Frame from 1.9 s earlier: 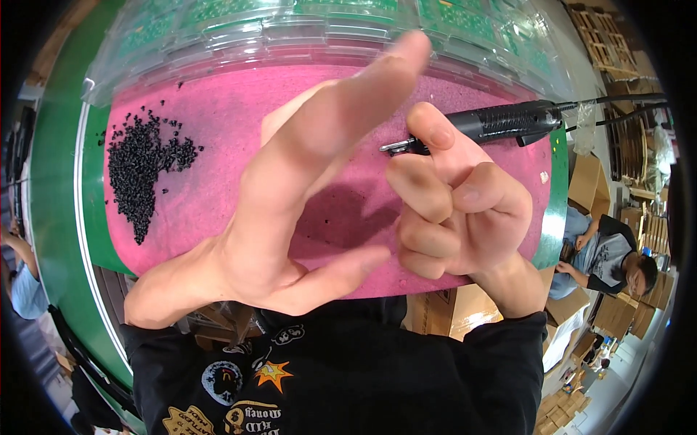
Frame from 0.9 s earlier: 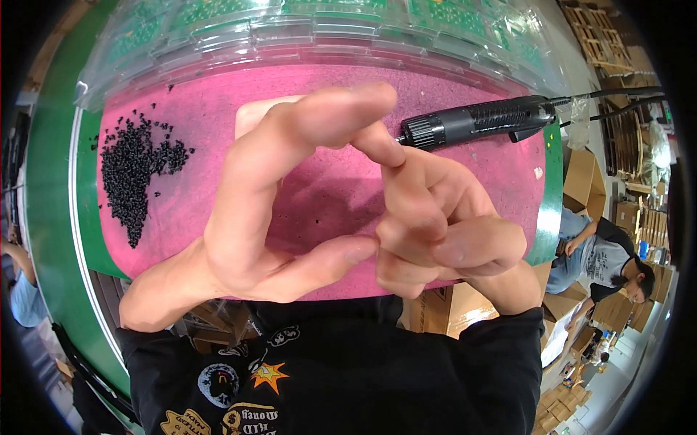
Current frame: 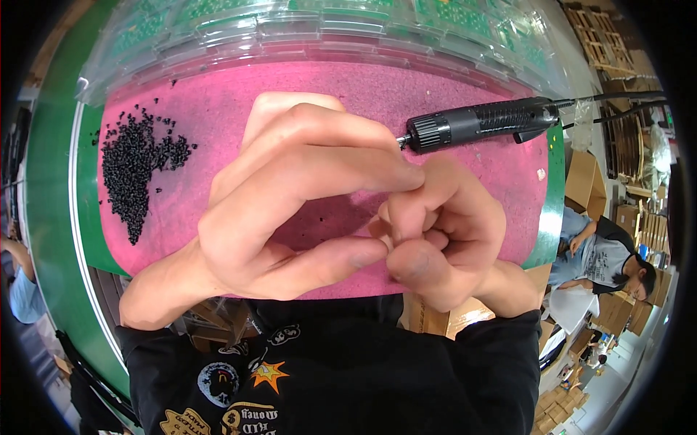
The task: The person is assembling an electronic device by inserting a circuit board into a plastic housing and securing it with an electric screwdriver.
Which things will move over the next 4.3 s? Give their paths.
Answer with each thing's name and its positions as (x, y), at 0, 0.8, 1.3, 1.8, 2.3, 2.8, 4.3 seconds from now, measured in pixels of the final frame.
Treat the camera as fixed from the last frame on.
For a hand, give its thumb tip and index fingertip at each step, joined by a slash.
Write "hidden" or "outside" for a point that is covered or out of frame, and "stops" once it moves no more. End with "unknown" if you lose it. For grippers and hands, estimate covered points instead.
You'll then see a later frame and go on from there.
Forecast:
left hand: (385, 269)/(382, 166) (386, 252)/(376, 187) (225, 228)/(246, 191) (219, 258)/(242, 214) (310, 209)/(318, 238) (353, 232)/(364, 243) (353, 215)/(366, 204)
right hand: (377, 261)/(402, 229) (372, 258)/(408, 212) unknown

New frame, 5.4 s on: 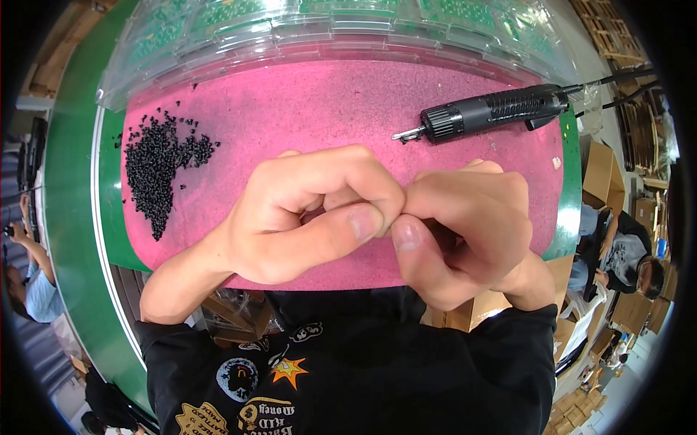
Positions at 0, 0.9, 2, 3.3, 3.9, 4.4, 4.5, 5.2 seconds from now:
left hand: (371, 215)/(387, 221) (366, 218)/(377, 229) (366, 203)/(374, 237) (342, 169)/(351, 212) (313, 194)/(328, 199) (333, 241)/(331, 161) (337, 238)/(330, 161) (365, 257)/(338, 159)
right hand: (395, 221)/(406, 225) (391, 227)/(409, 234) (408, 211)/(410, 216) (437, 255)/(433, 246) (444, 346)/(441, 338) (435, 358)/(436, 349) (437, 361)/(440, 348) (447, 353)/(445, 349)

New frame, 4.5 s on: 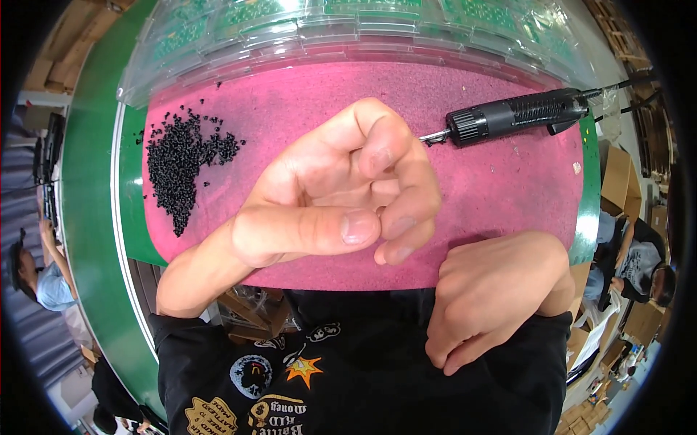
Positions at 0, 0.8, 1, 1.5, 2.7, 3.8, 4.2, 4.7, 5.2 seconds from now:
black plastic housing: hidden hidden hidden (628, 292) (571, 280) (412, 241) (374, 250) (368, 245) (409, 220)
left hand: (368, 238)/(362, 162) (395, 258)/(370, 160) (401, 262)/(371, 160) (348, 197)/(354, 104) (319, 64)/(321, 41) (352, 182)/(346, 153) (361, 174)/(355, 155) (361, 173)/(352, 146) (340, 131)/(420, 87)
right hand: (454, 365)/(458, 353) (464, 357)/(463, 354) (463, 361)/(464, 354) (412, 317)/(418, 321) (566, 259)/(562, 262) (455, 15)/(468, 13) outside outside (414, 78)/outside

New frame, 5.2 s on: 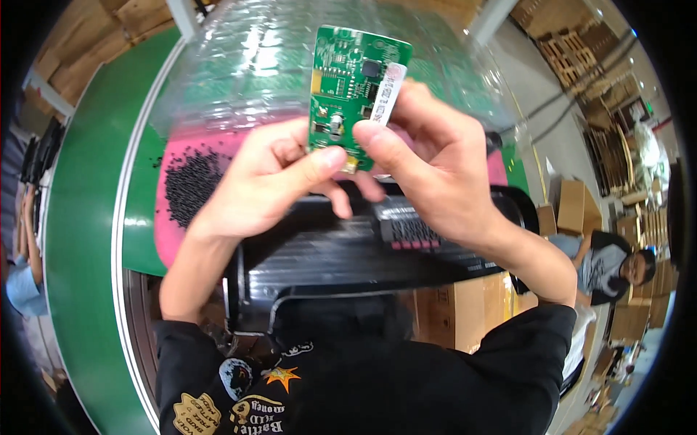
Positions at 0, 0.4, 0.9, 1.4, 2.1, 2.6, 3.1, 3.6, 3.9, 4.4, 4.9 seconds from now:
black electric screwdriver: (490, 141) (490, 141) (490, 141) (490, 141) (490, 141) (434, 135) (490, 187) (517, 261) (519, 265) (516, 265) (517, 209)
green circuit board: (355, 98) (450, 199) (411, 232) stops
few small black screws: hidden hidden hidden hidden hidden (232, 172) (299, 190) (406, 220) (415, 220) (415, 228) hidden
left hand: (340, 151)/(368, 139) (410, 207)/(423, 165) (372, 249)/(388, 210) (371, 251)/(385, 212) (238, 175)/(241, 155) (230, 169)/(232, 161) (301, 179)/(299, 171) (385, 233)/(387, 217) (394, 230)/(401, 218) (395, 232)/(403, 218) (359, 228)/(394, 222)
right hand: (363, 133)/(361, 97) (474, 230)/(496, 170) (434, 250)/(440, 212) (435, 252)/(440, 213) (513, 190)/(516, 155) (484, 104)/(506, 74) (592, 141)/(530, 83) (611, 336)/(618, 261) (605, 345)/(616, 267) (593, 342)/(599, 269) (569, 190)/(520, 166)

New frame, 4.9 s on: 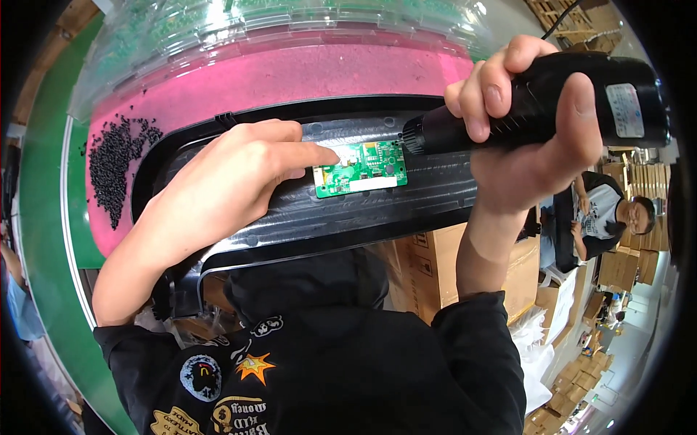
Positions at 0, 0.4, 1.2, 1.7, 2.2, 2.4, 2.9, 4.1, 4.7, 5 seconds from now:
black electric screwdriver: (528, 109) (511, 100) (490, 201) (458, 217) (457, 217) (455, 219) (392, 121) (397, 171) (431, 202) (412, 190)
few small black screws: hidden hidden (321, 168) (327, 186) (329, 181) (326, 187) (290, 164) (311, 156) hidden hidden
left hand: (282, 169)/(328, 155) (265, 180)/(326, 166) (317, 175)/(334, 145) (316, 188)/(337, 154) (317, 185)/(337, 156) (313, 184)/(337, 159) (283, 153)/(312, 121) (310, 166)/(332, 126) (300, 178)/(328, 141) (301, 169)/(325, 142)
right hand: (599, 101)/(512, 55) (576, 74)/(499, 52) (646, 321)/(648, 205) (625, 374)/(637, 216) (591, 391)/(615, 215) (585, 381)/(607, 213) (607, 122)/(449, 36) (656, 307)/(613, 134) (587, 327)/(503, 142) (588, 284)/(454, 126)

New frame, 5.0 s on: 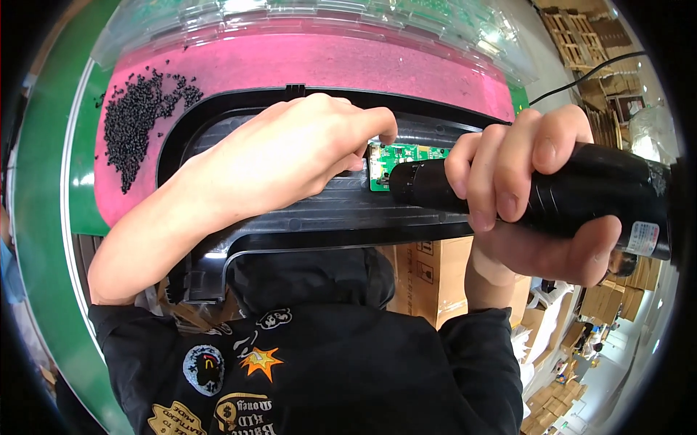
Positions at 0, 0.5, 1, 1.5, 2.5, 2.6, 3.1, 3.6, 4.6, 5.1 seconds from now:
black electric screwdriver: (528, 189) (525, 176) (541, 206) (543, 218) (564, 180) (561, 184) (561, 171) (503, 82) (472, 92) (472, 92)
black plastic housing: (348, 196) (348, 196) (348, 196) (348, 196) (348, 196) (348, 196) (348, 196) (358, 208) (23, 264) (31, 305)
green circuit board: (406, 162) (406, 162) (406, 162) (406, 162) (406, 162) (406, 162) (406, 162) (426, 187) (79, 290) (29, 306)
clear plastic tray: (310, 9) (310, 9) (310, 9) (310, 9) (310, 9) (310, 9) (310, 9) (310, 9) outside hidden
left hand: (353, 158)/(384, 136) (358, 155)/(372, 134) (366, 178)/(395, 145) (388, 187)/(420, 158) (333, 220)/(361, 189) (303, 200)/(327, 170) (152, 161)/(135, 179) (207, 275)/(237, 247) (44, 309)/(39, 278) (50, 268)/(49, 241)
right hand: (621, 264)/(547, 149) (573, 252)/(477, 130) (649, 316)/(626, 194) (630, 334)/(635, 225) (634, 201)/(582, 138) (632, 206)/(580, 141) (615, 191)/(548, 129) (569, 95)/(544, 80) (440, 35)/(451, 14) unknown

